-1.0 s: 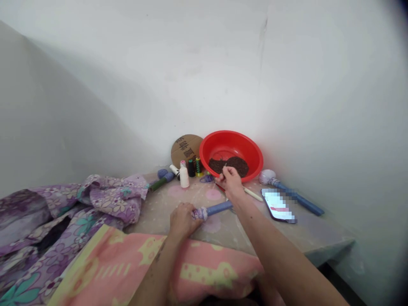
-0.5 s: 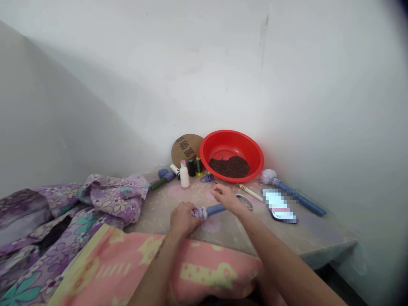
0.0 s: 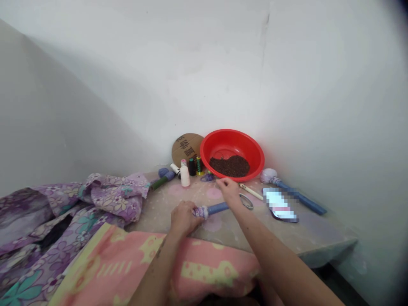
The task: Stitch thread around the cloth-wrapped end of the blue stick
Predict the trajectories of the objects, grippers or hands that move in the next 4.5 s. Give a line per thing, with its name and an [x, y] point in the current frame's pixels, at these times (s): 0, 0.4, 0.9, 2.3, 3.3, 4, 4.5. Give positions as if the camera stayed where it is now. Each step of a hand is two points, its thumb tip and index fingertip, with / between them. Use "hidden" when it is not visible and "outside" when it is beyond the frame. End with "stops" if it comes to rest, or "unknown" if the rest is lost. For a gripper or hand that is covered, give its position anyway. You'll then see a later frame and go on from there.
blue stick with floral cloth head: [207, 211] [207, 212] [205, 213] [207, 212] [206, 207] [208, 204] [209, 203]
needle with white thread: [217, 181] [215, 189] [203, 207] [205, 196] [212, 201] [233, 173] [232, 171]
left hand: [202, 218]/[196, 211] [202, 218]/[196, 211] [202, 217]/[197, 211] [203, 218]/[197, 212] [202, 213]/[198, 207] [204, 213]/[208, 212] [213, 232]/[209, 236]
right hand: [218, 181]/[217, 184] [216, 188]/[215, 187] [203, 211]/[203, 210] [205, 195]/[207, 197] [213, 204]/[215, 204] [262, 161]/[255, 161] [237, 164]/[229, 164]

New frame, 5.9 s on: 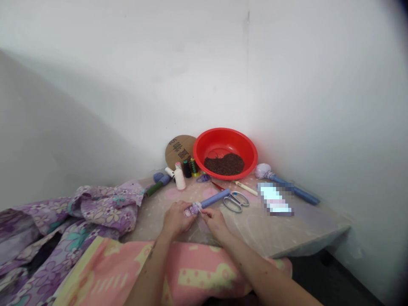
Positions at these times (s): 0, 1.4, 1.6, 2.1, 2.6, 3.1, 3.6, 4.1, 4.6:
blue stick with floral cloth head: [202, 205] [201, 206] [202, 206] [202, 206] [201, 206] [201, 205] [200, 207] [201, 208] [191, 212]
right hand: [202, 214]/[198, 212] [202, 218]/[196, 214] [202, 218]/[196, 215] [201, 217]/[198, 216] [200, 216]/[197, 217] [199, 215]/[198, 214] [199, 214]/[198, 210] [208, 205]/[205, 205] [193, 207]/[193, 208]

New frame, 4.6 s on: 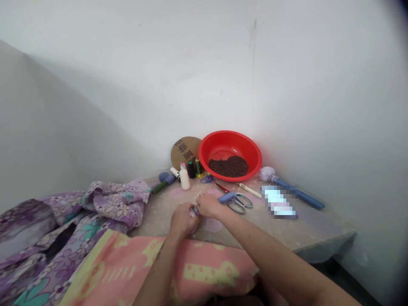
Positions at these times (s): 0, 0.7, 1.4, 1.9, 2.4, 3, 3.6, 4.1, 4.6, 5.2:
blue stick with floral cloth head: [196, 211] [204, 213] [209, 211] [204, 211] [209, 211] [208, 211] [205, 212] [209, 212] [209, 212] [204, 203]
needle with white thread: hidden [199, 202] [232, 163] [202, 207] [213, 185] [214, 181] [202, 207] [211, 183] [213, 179] [218, 182]
right hand: [198, 206]/[198, 207] [199, 199]/[198, 203] [236, 155]/[233, 159] [205, 211]/[202, 209] [214, 184]/[213, 185] [214, 182]/[214, 184] [204, 210]/[203, 210] [212, 182]/[212, 184] [213, 177]/[214, 180] [223, 179]/[222, 177]

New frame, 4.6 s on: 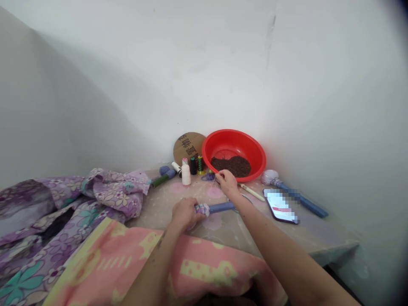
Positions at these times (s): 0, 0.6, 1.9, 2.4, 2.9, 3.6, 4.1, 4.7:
blue stick with floral cloth head: [210, 209] [205, 200] stops
needle with white thread: [216, 176] [227, 179] [204, 210] stops
left hand: [203, 216]/[197, 207] [197, 208]/[194, 202] stops
right hand: [217, 174]/[218, 178] [232, 176]/[230, 175] [206, 213]/[201, 209] [205, 213]/[200, 208] [205, 214]/[200, 210] [203, 213]/[200, 214] [203, 211]/[201, 213] [203, 211]/[200, 210]

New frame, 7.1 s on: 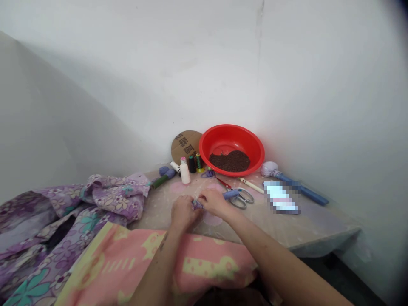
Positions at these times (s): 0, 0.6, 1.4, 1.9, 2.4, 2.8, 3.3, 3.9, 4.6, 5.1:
blue stick with floral cloth head: [200, 203] [205, 207] [208, 206] [208, 206] [207, 206] [208, 205] [208, 201] [206, 197] stops
needle with white thread: [199, 198] [202, 191] [214, 178] [204, 194] [202, 196] [213, 181] [205, 212] [202, 215] [202, 221] [203, 220]
left hand: [200, 209]/[193, 204] [202, 213]/[195, 205] [201, 212]/[195, 205] [201, 213]/[195, 204] [201, 213]/[195, 205] [200, 205]/[197, 205] [195, 202]/[195, 201] [192, 199]/[193, 200] [192, 200]/[192, 200] [198, 199]/[193, 201]
right hand: [201, 199]/[200, 200] [202, 189]/[200, 191] [214, 179]/[214, 182] [205, 193]/[206, 196] [204, 193]/[205, 195] [213, 182]/[212, 179] [208, 213]/[204, 213] [206, 215]/[204, 218] [204, 225]/[207, 228] [207, 226]/[208, 228]

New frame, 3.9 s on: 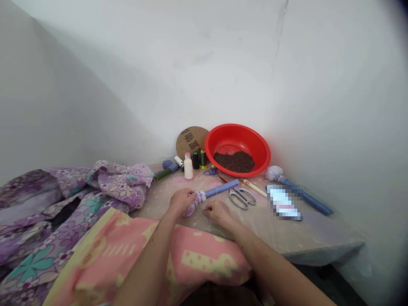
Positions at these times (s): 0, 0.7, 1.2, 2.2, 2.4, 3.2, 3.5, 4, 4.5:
needle with white thread: [203, 211] [204, 216] [204, 215] [205, 222] [205, 222] [207, 226] [207, 227] [206, 227] [203, 232]
left hand: [194, 194]/[195, 195] [194, 194]/[195, 195] [200, 194]/[195, 196] [200, 193]/[194, 195] [200, 192]/[194, 195] [206, 208]/[207, 228] [205, 210]/[204, 221] [203, 203]/[200, 206] [206, 202]/[195, 198]
right hand: [207, 211]/[204, 214] [206, 221]/[208, 224] [208, 221]/[208, 224] [208, 231]/[206, 232] [209, 232]/[207, 233] [209, 234]/[208, 236] [210, 238]/[208, 240] [210, 243]/[208, 243] [208, 244]/[203, 244]

